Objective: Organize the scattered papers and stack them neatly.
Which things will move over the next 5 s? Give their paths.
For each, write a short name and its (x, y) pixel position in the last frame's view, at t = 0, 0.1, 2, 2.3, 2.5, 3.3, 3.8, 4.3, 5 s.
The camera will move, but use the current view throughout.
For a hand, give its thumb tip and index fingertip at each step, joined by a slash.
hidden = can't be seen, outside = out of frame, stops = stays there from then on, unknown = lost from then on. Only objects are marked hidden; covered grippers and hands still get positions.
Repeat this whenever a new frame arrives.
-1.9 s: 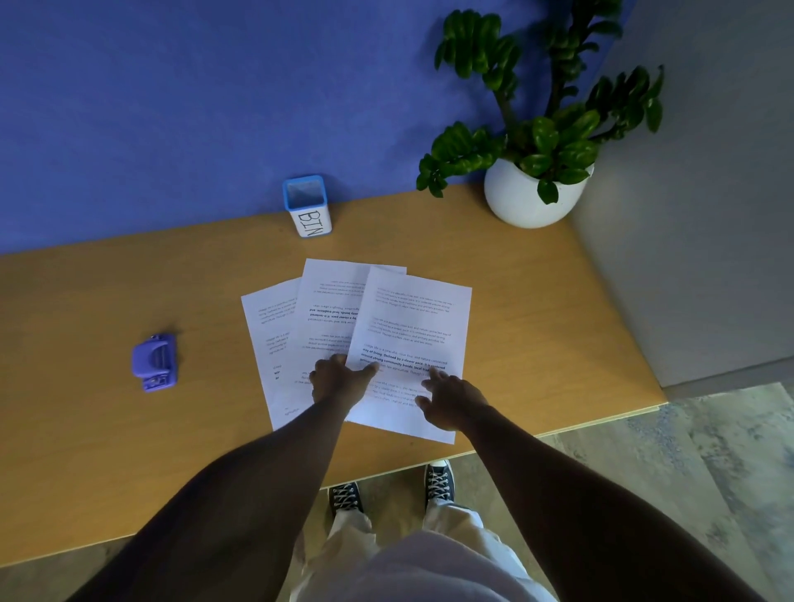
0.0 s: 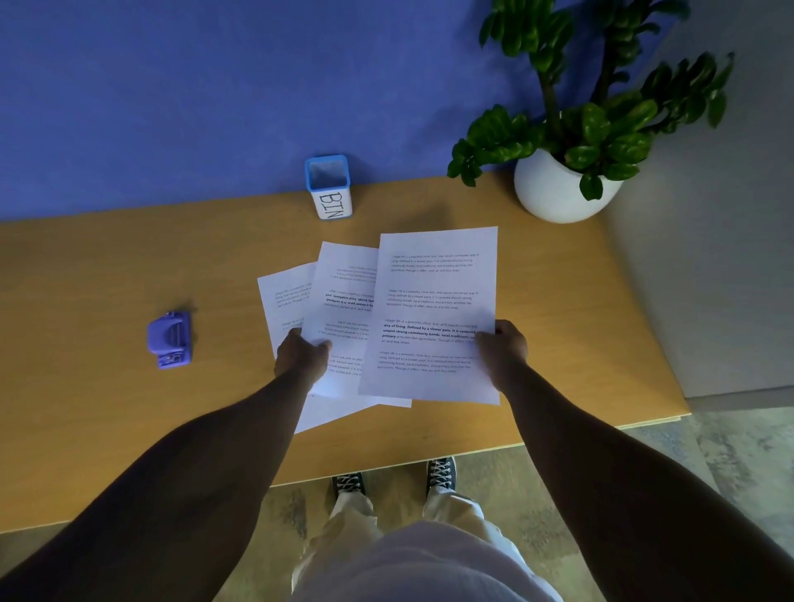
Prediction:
printed white paper sheet: (433, 315) (425, 309) (367, 274) (376, 277) (382, 278) (405, 284) (396, 285) (396, 293) (398, 292)
printed white paper sheet: (346, 319) (338, 316) (417, 321) (410, 298) (406, 283) (391, 224) (314, 294) (316, 302) (319, 310)
left hand: (331, 342)/(310, 336) (321, 330)/(309, 323) (298, 207)/(286, 202) unknown
right hand: (488, 338)/(480, 326) (477, 327)/(473, 317) (431, 242)/(429, 241) unknown

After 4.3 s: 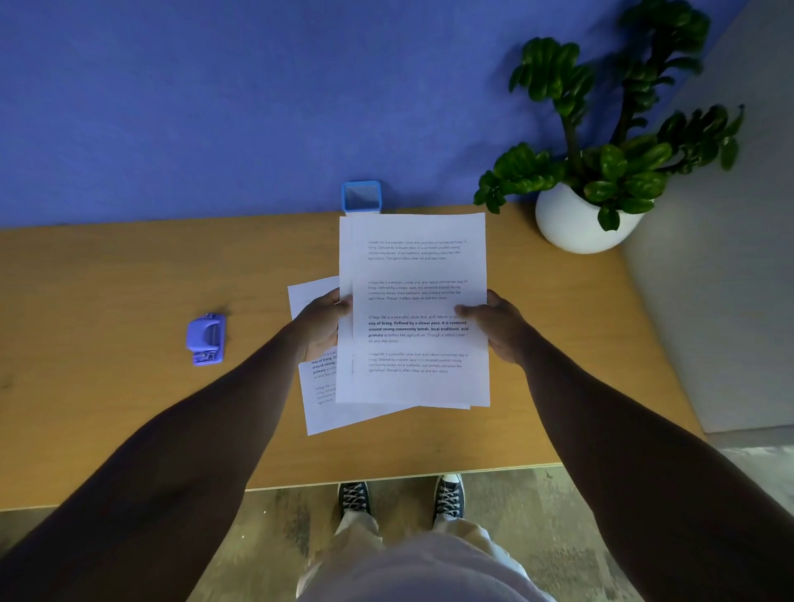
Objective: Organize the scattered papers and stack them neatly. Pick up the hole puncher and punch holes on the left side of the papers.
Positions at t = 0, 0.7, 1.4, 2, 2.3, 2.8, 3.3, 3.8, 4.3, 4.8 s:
printed white paper sheet: (419, 308) (422, 307) (431, 311) (433, 324) (424, 322) (404, 314) (399, 312) (388, 275) (390, 266) (390, 273)
printed white paper sheet: (346, 310) (348, 318) (360, 320) (362, 331) (351, 328) (335, 323) hidden hidden hidden hidden
printed white paper sheet: (321, 372) (321, 372) (334, 346) (330, 341) (326, 335) (319, 311) hidden hidden hidden hidden
left hand: (354, 302)/(368, 295) (353, 300)/(368, 293) (323, 340)/(288, 352) (346, 360)/(296, 363) (316, 343)/(318, 340) (338, 327)/(340, 318) (337, 287)/(358, 295) (363, 281)/(360, 271) (368, 278)/(356, 260) (362, 286)/(357, 273)
right hand: (454, 314)/(456, 297) (461, 308)/(460, 296) (467, 311)/(467, 296) (468, 324)/(469, 310) (457, 325)/(458, 311) (440, 318)/(444, 304) (438, 311)/(442, 299) (433, 280)/(432, 266) (430, 280)/(441, 255) (434, 287)/(438, 268)

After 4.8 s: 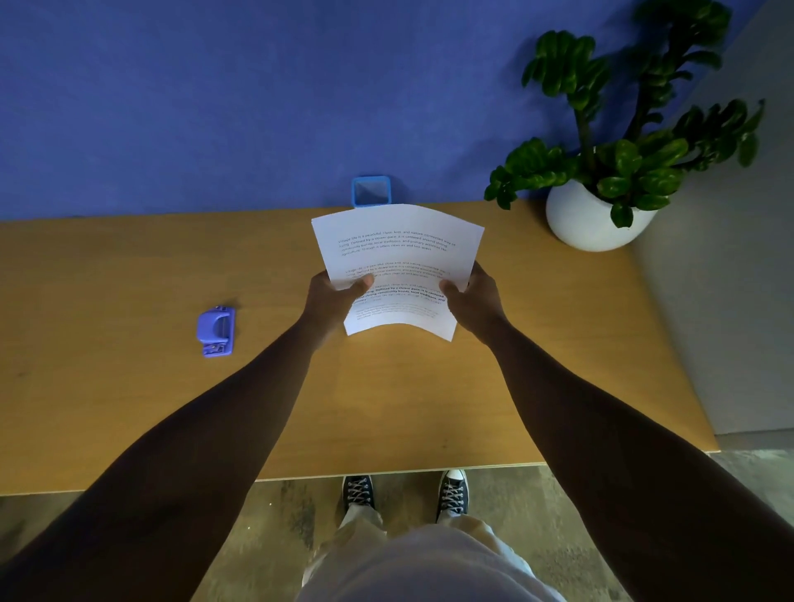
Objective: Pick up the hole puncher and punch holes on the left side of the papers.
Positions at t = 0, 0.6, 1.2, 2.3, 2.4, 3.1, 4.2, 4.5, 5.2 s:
printed white paper sheet: (399, 268) (415, 244) (418, 221) (405, 267) (405, 265) (406, 286) (415, 259) (403, 249) (383, 254)
left hand: (371, 281)/(366, 268) (356, 281)/(350, 274) (361, 273)/(356, 262) (351, 291)/(345, 282) (351, 293)/(346, 284) (351, 307)/(343, 296) (340, 284)/(329, 288) (368, 282)/(365, 278) (348, 272)/(347, 262)
right hand: (443, 282)/(448, 263) (461, 255)/(464, 240) (452, 260)/(460, 246) (464, 293)/(469, 279) (465, 296)/(468, 281) (464, 308)/(475, 294) (473, 287)/(476, 274) (457, 291)/(460, 274) (444, 302)/(453, 285)

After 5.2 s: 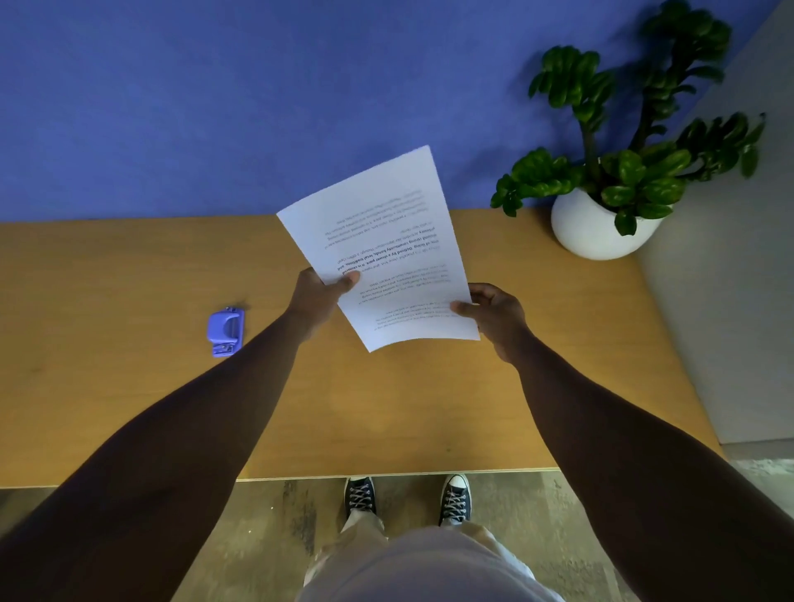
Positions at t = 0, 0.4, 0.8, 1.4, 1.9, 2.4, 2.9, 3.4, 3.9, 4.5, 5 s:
printed white paper sheet: (391, 258) (417, 262) (418, 283) (417, 284) (431, 248) (434, 234) (421, 234) (400, 253) (408, 270) (410, 296) (409, 302)
left hand: (357, 275)/(355, 265) (380, 272)/(380, 261) (384, 292)/(381, 280) (384, 294)/(381, 282) (362, 283)/(358, 281) (356, 274)/(354, 268) (371, 281)/(365, 269) (344, 283)/(337, 268) (349, 288)/(341, 277) (358, 308)/(351, 301) (353, 316)/(343, 308)
right hand: (450, 306)/(459, 289) (447, 296)/(452, 283) (448, 305)/(455, 293) (449, 298)/(453, 289) (457, 277)/(461, 265) (456, 272)/(461, 257) (449, 277)/(460, 256) (470, 280)/(482, 266) (461, 305)/(468, 288) (467, 317)/(477, 305) (472, 313)/(477, 304)

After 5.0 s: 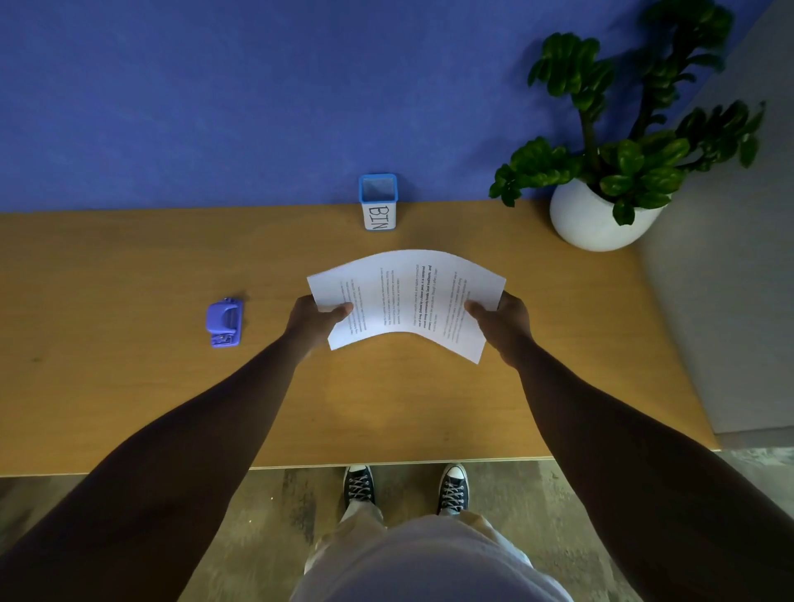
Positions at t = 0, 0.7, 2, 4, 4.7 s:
printed white paper sheet: (407, 293) (418, 261) (408, 295) (405, 315) (400, 309)
purple hole puncher: (225, 321) (225, 321) (225, 321) (228, 318) (315, 308)
left hand: (351, 306)/(342, 298) (331, 262)/(321, 257) (371, 280)/(371, 276) (215, 310)/(210, 325) (307, 301)/(304, 308)
right hand: (470, 303)/(475, 295) (483, 288)/(491, 278) (455, 289)/(456, 285) (445, 314)/(441, 309) (440, 313)/(436, 309)

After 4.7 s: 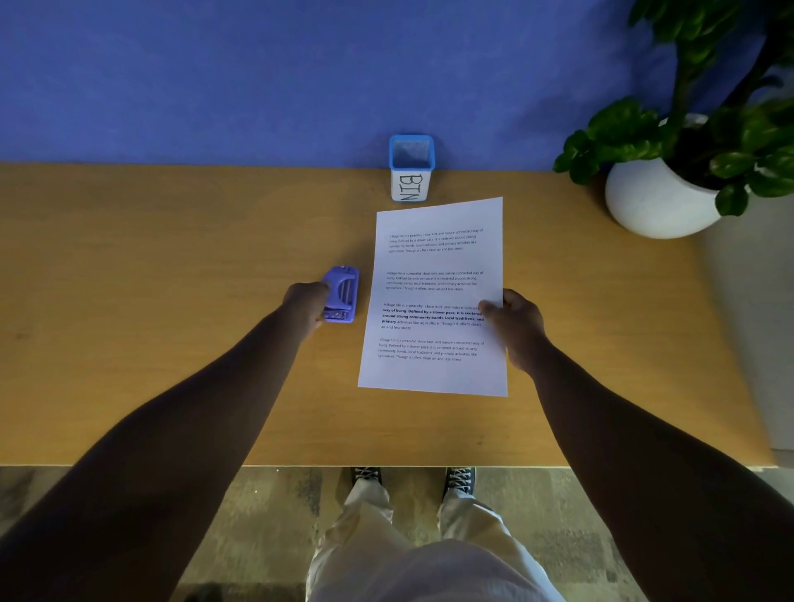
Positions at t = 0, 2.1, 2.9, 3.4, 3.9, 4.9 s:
printed white paper sheet: (437, 298) (440, 317) stops
purple hole puncher: (340, 294) (382, 312) stops
left hand: (328, 283)/(323, 290) (365, 312)/(367, 318) (375, 298)/(367, 311) (379, 297)/(372, 312) (380, 301)/(374, 310) (381, 301)/(365, 307)
right hand: (483, 305)/(479, 301) (483, 312)/(479, 306) (498, 313)/(502, 310) (456, 323)/(469, 299) stops

